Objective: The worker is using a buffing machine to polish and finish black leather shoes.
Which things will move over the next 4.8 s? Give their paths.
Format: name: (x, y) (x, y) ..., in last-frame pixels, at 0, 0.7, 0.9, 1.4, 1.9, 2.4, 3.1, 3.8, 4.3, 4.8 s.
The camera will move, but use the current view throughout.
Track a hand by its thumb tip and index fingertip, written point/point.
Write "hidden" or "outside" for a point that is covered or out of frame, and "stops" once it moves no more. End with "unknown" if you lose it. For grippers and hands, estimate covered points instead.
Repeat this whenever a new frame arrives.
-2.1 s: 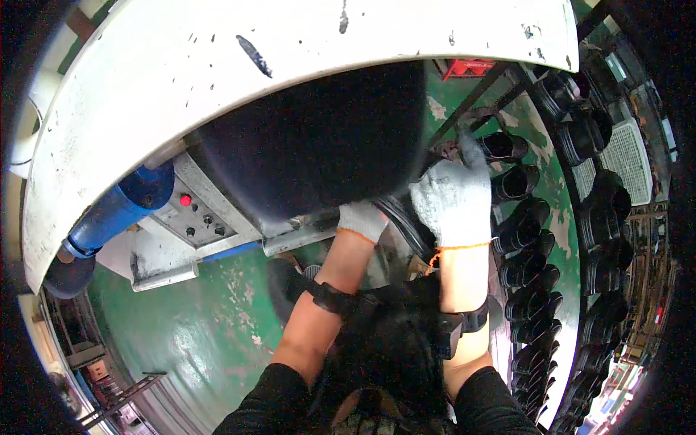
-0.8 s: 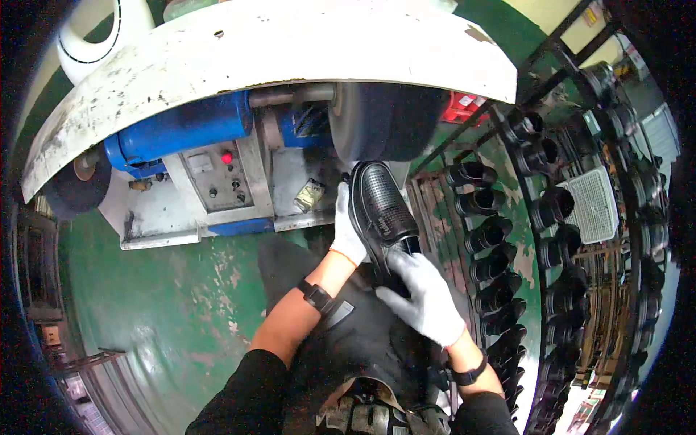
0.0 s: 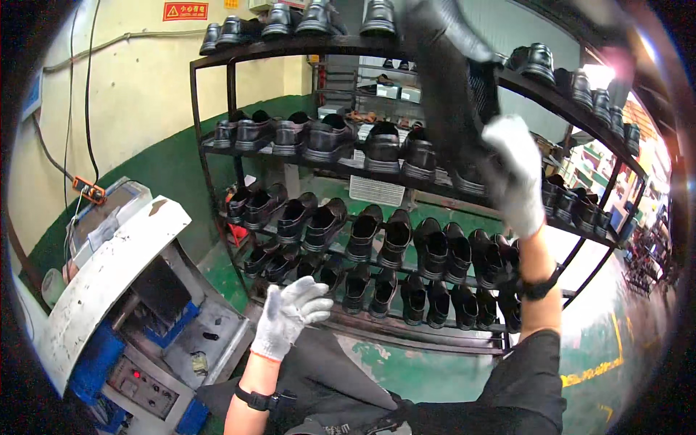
black leather shoe: (457, 92) (489, 42) (489, 42) hidden hidden hidden hidden hidden hidden hidden
black leather shoe: (535, 62) (535, 62) (526, 58) (366, 273) (239, 350) (218, 345) (206, 345) (216, 351) (227, 357) (214, 343)
left hand: (268, 287)/(310, 280) (307, 319)/(327, 321) (317, 321)/(335, 323) (292, 320)/(311, 311) (206, 349)/(217, 334) (176, 336)/(191, 323) (165, 336)/(170, 330) (170, 336)/(185, 333) (174, 335)/(187, 334) (183, 324)/(188, 311)
right hand: (481, 159)/(481, 134) (522, 33)/(533, 19) (529, 52)/(541, 43) (360, 323)/(368, 321) (239, 330)/(226, 337) (200, 312)/(190, 319) (205, 321)/(207, 319) (204, 320)/(203, 317) (216, 317)/(209, 309) (216, 311)/(207, 300)

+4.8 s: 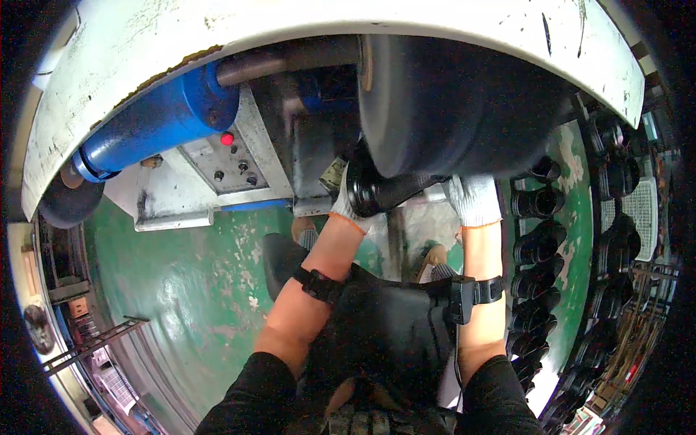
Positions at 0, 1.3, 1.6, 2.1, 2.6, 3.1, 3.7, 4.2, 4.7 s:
black leather shoe: (389, 187) (334, 145) (363, 173) (443, 207) (416, 194) (427, 193) (421, 254) (527, 399) hidden
left hand: (385, 141)/(413, 133) (270, 118)/(308, 94) (302, 112)/(336, 95) (404, 147)/(424, 132) (379, 140)/(408, 127) (380, 145)/(422, 138) (365, 189)/(443, 200) outside/(595, 349) (545, 395)/(549, 395)
right hand: (445, 168)/(449, 141) (376, 168)/(381, 141) (400, 164)/(404, 133) (472, 167)/(478, 151) (461, 161)/(462, 151) (428, 210)/(433, 184) (399, 349)/(415, 315) outside unknown

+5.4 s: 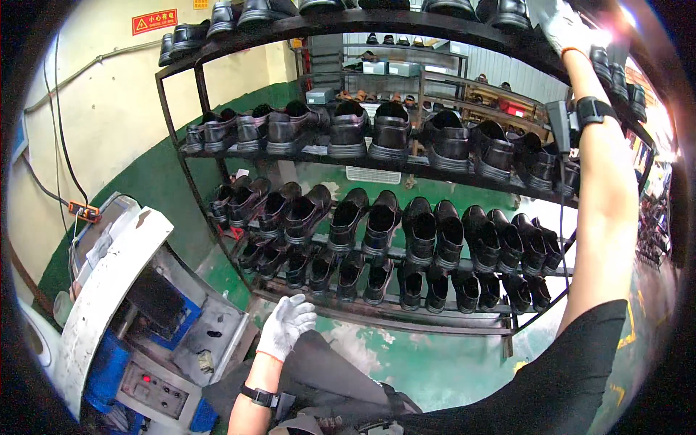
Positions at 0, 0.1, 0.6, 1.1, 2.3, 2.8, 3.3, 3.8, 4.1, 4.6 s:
black leather shoe: (553, 34) (551, 34) (508, 177) (236, 343) (205, 341) (201, 341) (203, 342) (214, 351) (205, 348) (210, 333)
left hand: (285, 297)/(303, 297) (288, 300)/(306, 300) (293, 315)/(310, 314) (216, 349)/(233, 329) (168, 332)/(182, 324) (171, 336)/(180, 332) (168, 338)/(187, 339) (171, 338)/(184, 339) (177, 331)/(186, 323) (206, 329)/(202, 322)
right hand: (548, 8)/outside (552, 26)/(565, 11) (494, 208)/(502, 182) (255, 363)/(262, 360) (200, 321)/(198, 316) (202, 321)/(198, 313) (211, 324)/(203, 316) (204, 319)/(195, 311) (205, 315)/(196, 304) (217, 303)/(208, 296)

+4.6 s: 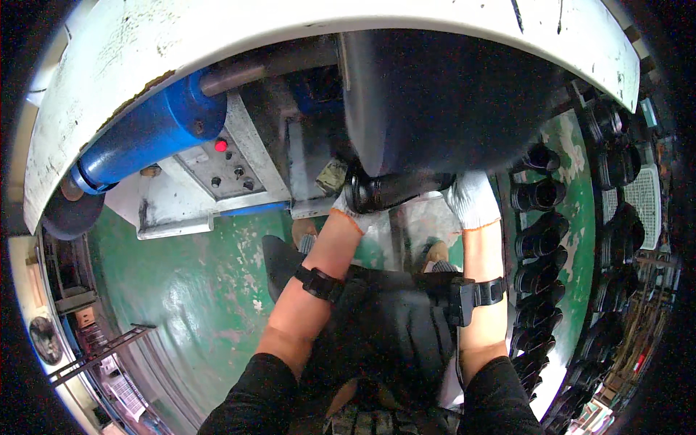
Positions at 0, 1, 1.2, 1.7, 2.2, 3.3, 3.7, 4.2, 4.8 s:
black leather shoe: (394, 189) (326, 152) (320, 153) (407, 206) (458, 207) (414, 214) (421, 257) hidden hidden
left hand: (393, 177)/(394, 153) (297, 128)/(318, 107) (272, 126)/(303, 99) (341, 133)/(369, 120) (401, 145)/(416, 128) (371, 170)/(412, 163) (372, 201)/(403, 182) unknown
right hand: (446, 161)/(447, 138) (372, 162)/(375, 132) (359, 157)/(367, 122) (419, 152)/(427, 121) (519, 154)/(519, 179) (419, 235)/(416, 204) (413, 368)/(429, 333) unknown

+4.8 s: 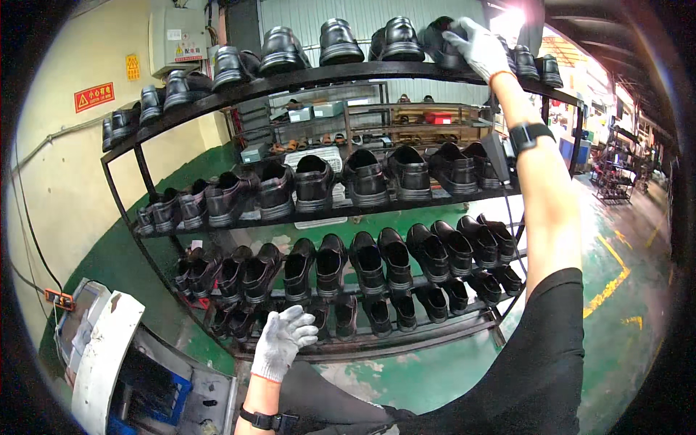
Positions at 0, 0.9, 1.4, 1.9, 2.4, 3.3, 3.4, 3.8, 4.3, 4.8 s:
black leather shoe: (505, 54) (500, 128) (254, 364) (226, 412) (210, 406) (210, 410) (210, 412) (193, 406) (216, 416) (212, 412)
left hand: (270, 312)/(298, 309) (298, 333)/(316, 335) (212, 378)/(230, 342) (198, 420)/(209, 402) (182, 411)/(192, 396) (173, 414)/(181, 409) (175, 417)/(183, 413) (166, 403)/(172, 396) (166, 409)/(180, 405) (173, 405)/(183, 392)
right hand: (447, 29)/(457, 23) (499, 148)/(497, 133) (285, 398)/(296, 389) (225, 394)/(219, 407) (191, 382)/(184, 392) (191, 388)/(185, 383) (190, 388)/(184, 384) (193, 389)/(184, 383) (193, 385)/(192, 388) (195, 381)/(189, 378)

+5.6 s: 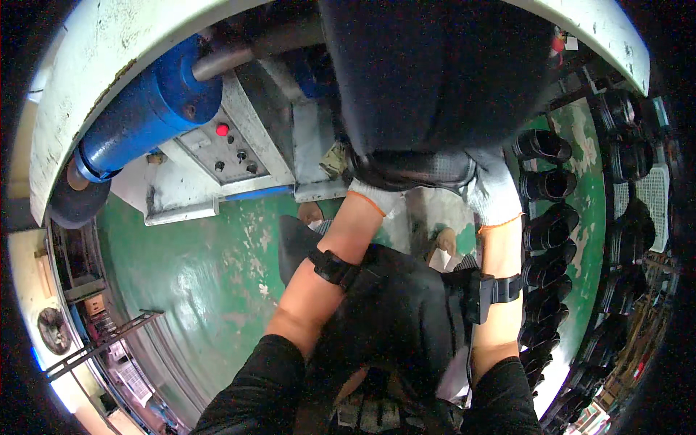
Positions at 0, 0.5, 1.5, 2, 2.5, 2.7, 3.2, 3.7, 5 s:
black leather shoe: (411, 171) (347, 141) (448, 191) (460, 177) (475, 210) (445, 202) (468, 192) (427, 175) hidden
left hand: (380, 124)/(401, 115) (327, 107)/(347, 94) (395, 128)/(429, 116) (419, 131)/(419, 110) (374, 124)/(396, 108) (374, 132)/(399, 117) (361, 128)/(393, 107) (387, 123)/(422, 116) unknown
right hand: (467, 149)/(451, 136) (407, 151)/(412, 123) (464, 160)/(473, 173) (480, 141)/(484, 151) (432, 134)/(431, 110) (380, 175)/(400, 151) (412, 168)/(411, 156) (441, 176)/(433, 142) unknown

